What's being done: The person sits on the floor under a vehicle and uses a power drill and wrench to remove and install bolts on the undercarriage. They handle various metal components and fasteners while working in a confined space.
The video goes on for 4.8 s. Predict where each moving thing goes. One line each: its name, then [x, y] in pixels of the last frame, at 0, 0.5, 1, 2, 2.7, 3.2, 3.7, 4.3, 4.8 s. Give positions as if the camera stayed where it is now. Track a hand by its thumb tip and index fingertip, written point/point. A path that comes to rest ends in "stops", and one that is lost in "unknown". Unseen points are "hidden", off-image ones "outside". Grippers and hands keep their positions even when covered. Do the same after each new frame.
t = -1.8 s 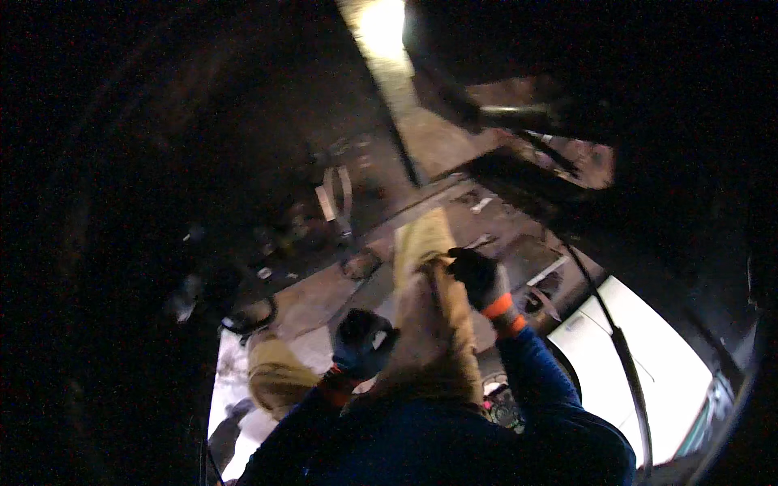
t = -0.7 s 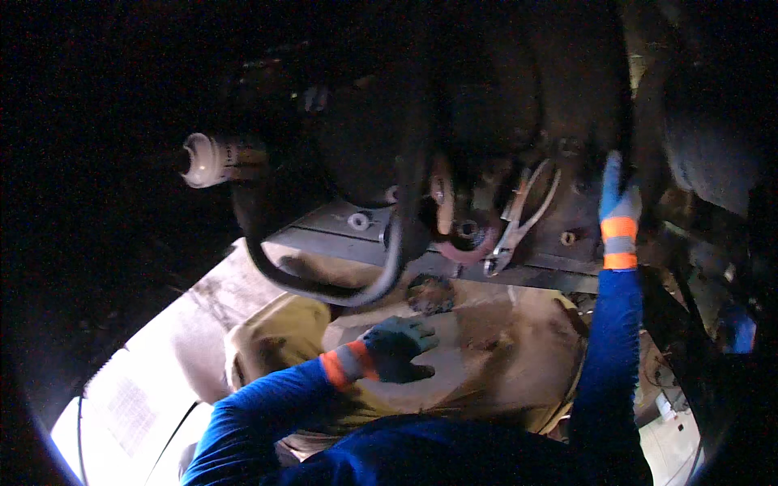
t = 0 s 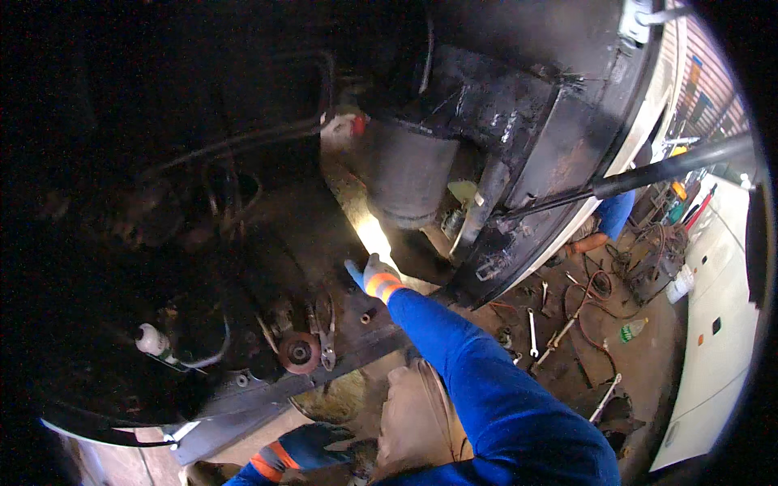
round rusty metal plate: [331, 397] [331, 397] [331, 397] [331, 397] [331, 397] [330, 394] [340, 386] [302, 437] [292, 449]
left hand: [347, 462]/[354, 437] [355, 455]/[358, 429] [366, 469]/[361, 442] [310, 445]/[316, 427] [312, 449]/[311, 451] [319, 412]/[316, 417] [328, 397]/[324, 404] [304, 434]/[298, 442] [261, 430]/[228, 433]
right hand: [352, 266]/[379, 259] [352, 274]/[377, 249] [361, 295]/[355, 285] [545, 398]/[537, 404] [476, 396]/[474, 397] [472, 382]/[470, 390] [506, 354]/[504, 347] [345, 383]/[337, 369] [387, 346]/[378, 334]

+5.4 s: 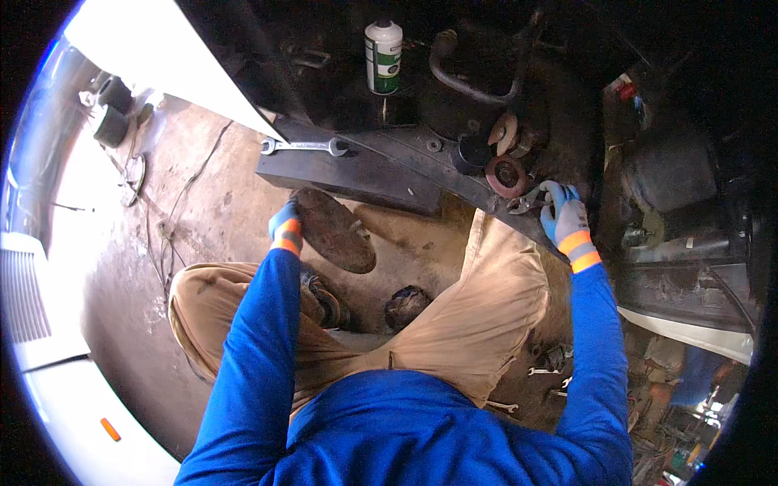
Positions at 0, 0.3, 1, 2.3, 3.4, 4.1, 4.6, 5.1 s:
round rusty metal plate: [333, 231] [337, 218] [325, 221] [314, 228] [323, 227] [339, 232] [325, 242] [323, 226]
small silver bolt: hidden hidden [387, 221] [371, 229] [372, 236] hidden hidden hidden
left hand: [293, 193]/[296, 209] [299, 182]/[307, 185] [304, 191]/[303, 204] [300, 200]/[304, 205] [311, 215]/[308, 217] [316, 215]/[313, 220] [277, 224]/[285, 228] [321, 202]/[325, 214]
right hand: [548, 208]/[545, 188] [549, 177]/[550, 163] [393, 219]/[398, 216] [373, 210]/[383, 214] [380, 233]/[382, 229] [369, 254]/[375, 252] [351, 245]/[355, 239] [363, 236]/[374, 229]

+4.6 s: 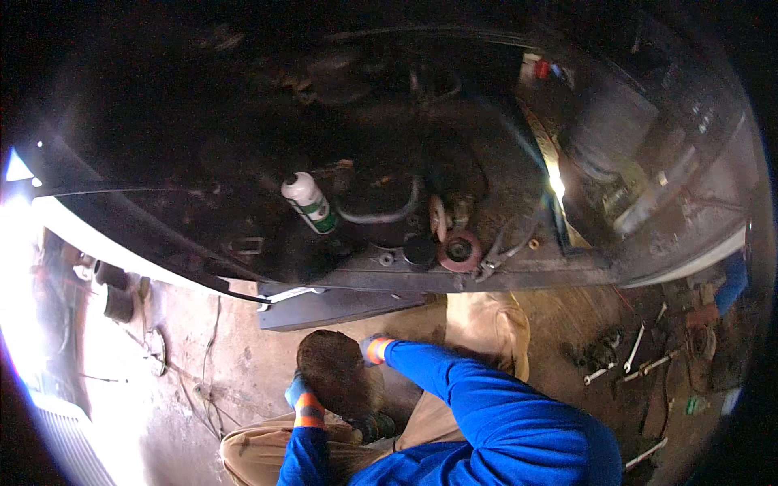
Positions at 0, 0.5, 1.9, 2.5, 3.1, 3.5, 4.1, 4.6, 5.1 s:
round rusty metal plate: [339, 374] [338, 359] [386, 365] stops
silver slip-joint pliers: [504, 249] [504, 249] [504, 249] [478, 252] [442, 320] [423, 353] [427, 352] [412, 341] [450, 356]
left hand: [294, 372]/[303, 372] [321, 341]/[331, 348] [262, 306]/[264, 301] [193, 287]/[201, 283] [173, 281]/[161, 269] [179, 280]/[171, 268] [168, 271]/[175, 272] [171, 267]/[181, 261] [226, 275]/[213, 284]
right hand: [368, 361]/[370, 355] [376, 349]/[383, 338] [495, 278]/[481, 253] [495, 259]/[498, 238] [391, 366]/[397, 359] [429, 361]/[438, 362] [425, 356]/[432, 358] [426, 350]/[432, 354] [448, 361]/[452, 356]

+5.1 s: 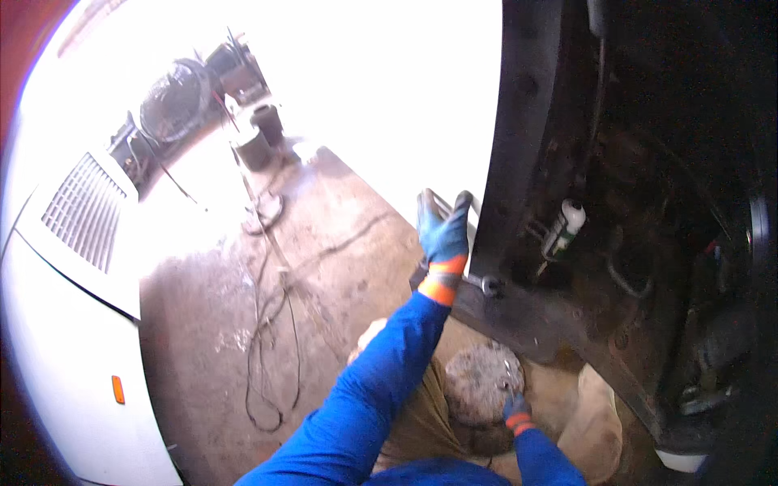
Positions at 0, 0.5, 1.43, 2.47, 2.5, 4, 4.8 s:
silver slip-joint pliers: [511, 389] [505, 356] [565, 355] [642, 358] stops
left hand: [463, 190]/[430, 186] [447, 152]/[417, 150] [423, 155]/[407, 149] [423, 168]/[401, 158] [433, 168]/[407, 161] [546, 332]/[555, 304] [513, 356]/[507, 338]
right hand: [506, 392]/[509, 390] [502, 370]/[507, 375] [565, 372]/[575, 368] [497, 372]/[508, 363] [493, 373]/[504, 361] [480, 356]/[482, 354] [500, 357]/[506, 342]

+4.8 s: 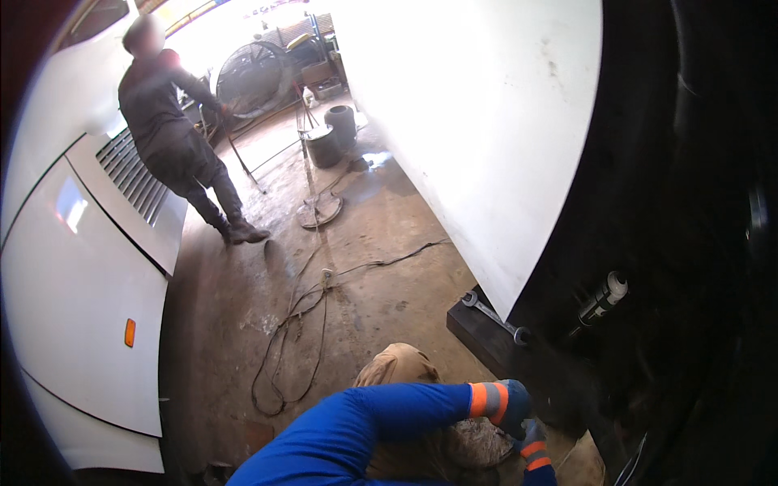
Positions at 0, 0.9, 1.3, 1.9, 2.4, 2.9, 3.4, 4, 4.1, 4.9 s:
left hand: [520, 435]/[520, 418] [519, 427]/[510, 409] [525, 410]/[522, 398] [341, 108]/[357, 80] [371, 53]/[385, 34] [366, 66]/[373, 64] [366, 59]/[354, 35] [379, 51]/[358, 43] [379, 49]/[357, 36] [510, 332]/[531, 314]
right hand: [508, 431]/[518, 419] [500, 439]/[505, 434] [487, 448]/[502, 437] [488, 438]/[500, 423] [482, 436]/[506, 414] [484, 436]/[501, 422] [483, 438]/[502, 422] [483, 434]/[496, 424] stops

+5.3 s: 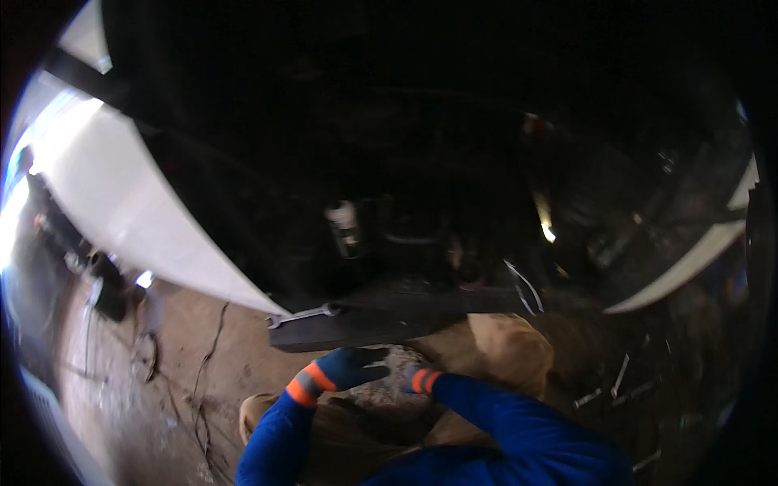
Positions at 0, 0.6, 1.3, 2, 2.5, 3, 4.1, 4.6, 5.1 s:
left hand: [382, 377]/[387, 358] [381, 380]/[382, 362] [393, 371]/[394, 352] [365, 358]/[367, 340] [368, 366]/[371, 347] [370, 364]/[370, 348] [372, 367]/[372, 350] stops
right hand: [400, 388]/[406, 376] [389, 383]/[395, 374] [385, 394]/[389, 388] [390, 385]/[387, 372] [380, 379]/[377, 365] [384, 377]/[380, 364] stops

